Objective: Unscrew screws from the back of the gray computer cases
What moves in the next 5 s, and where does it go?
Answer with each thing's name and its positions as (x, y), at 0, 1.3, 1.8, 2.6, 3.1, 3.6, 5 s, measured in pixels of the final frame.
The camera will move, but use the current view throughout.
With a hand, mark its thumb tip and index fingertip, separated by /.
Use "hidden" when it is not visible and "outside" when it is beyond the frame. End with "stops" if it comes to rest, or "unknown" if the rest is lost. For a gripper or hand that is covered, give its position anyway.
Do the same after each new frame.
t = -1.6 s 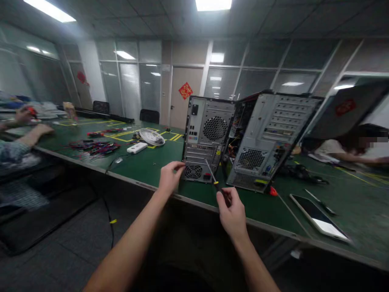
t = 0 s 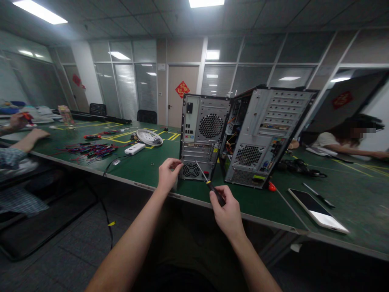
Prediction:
black and yellow screwdriver: (208, 182) (201, 185) (201, 183) (193, 181) (193, 181) (192, 186) (191, 187)
right hand: (212, 191)/(213, 193) (209, 194)/(208, 192) (207, 198)/(206, 188) (197, 196)/(191, 186) (195, 194)/(190, 183) (189, 196)/(188, 184) (192, 202)/(181, 189)

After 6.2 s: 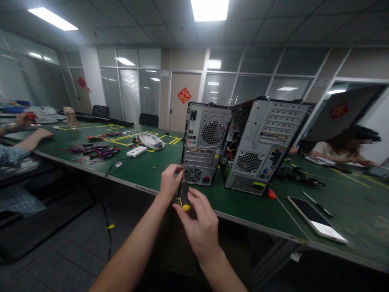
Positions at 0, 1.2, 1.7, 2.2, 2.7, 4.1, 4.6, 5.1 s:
black and yellow screwdriver: (184, 193) (179, 194) (178, 194) (184, 191) (182, 194) (185, 191) (194, 185) (195, 185)
left hand: (182, 170)/(183, 170) (183, 170)/(183, 170) (183, 170)/(183, 170) (183, 170)/(184, 170) (183, 170)/(184, 170) (186, 169)/(185, 162) (191, 166)/(189, 161) (189, 167)/(188, 163)
right hand: (179, 205)/(184, 193) (173, 211)/(173, 197) (174, 212)/(174, 196) (181, 204)/(179, 193) (176, 208)/(178, 197) (182, 202)/(180, 190) (191, 190)/(190, 181) (194, 190)/(193, 182)

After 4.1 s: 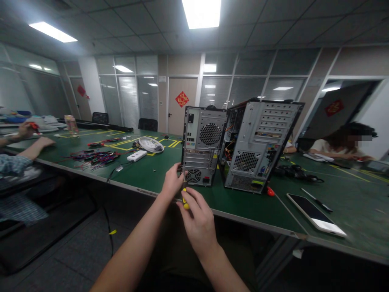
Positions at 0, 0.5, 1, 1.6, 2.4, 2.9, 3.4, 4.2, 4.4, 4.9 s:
black and yellow screwdriver: (185, 191) (193, 185) stops
right hand: (182, 203)/(180, 191) (191, 191)/(190, 182) (194, 191)/(193, 182) (194, 192)/(192, 183) (197, 196)/(194, 185) (197, 197)/(195, 186) (197, 197)/(194, 184) (194, 195)/(193, 184) (194, 193)/(194, 184) (196, 191)/(194, 184)

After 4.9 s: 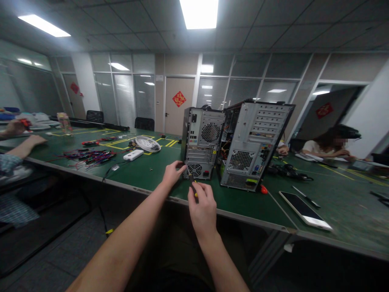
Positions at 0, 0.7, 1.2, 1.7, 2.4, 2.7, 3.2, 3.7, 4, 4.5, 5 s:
right hand: (192, 189)/(190, 182) (192, 188)/(190, 181) (188, 186)/(186, 180) (193, 184)/(190, 179) (195, 184)/(193, 180) (191, 190)/(190, 181) (194, 189)/(191, 187) (196, 194)/(195, 187) (200, 196)/(196, 187) (193, 197)/(193, 191) (196, 195)/(192, 185)

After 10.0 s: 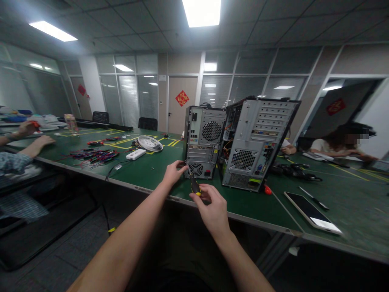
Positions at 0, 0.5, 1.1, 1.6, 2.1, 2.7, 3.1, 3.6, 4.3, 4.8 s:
right hand: (192, 192)/(195, 191) (194, 193)/(193, 186) (193, 193)/(195, 189) (195, 193)/(193, 188) (194, 193)/(193, 188) (196, 196)/(192, 186) (197, 194)/(194, 187) (197, 195)/(193, 186) (199, 193)/(196, 186) (201, 193)/(196, 186)

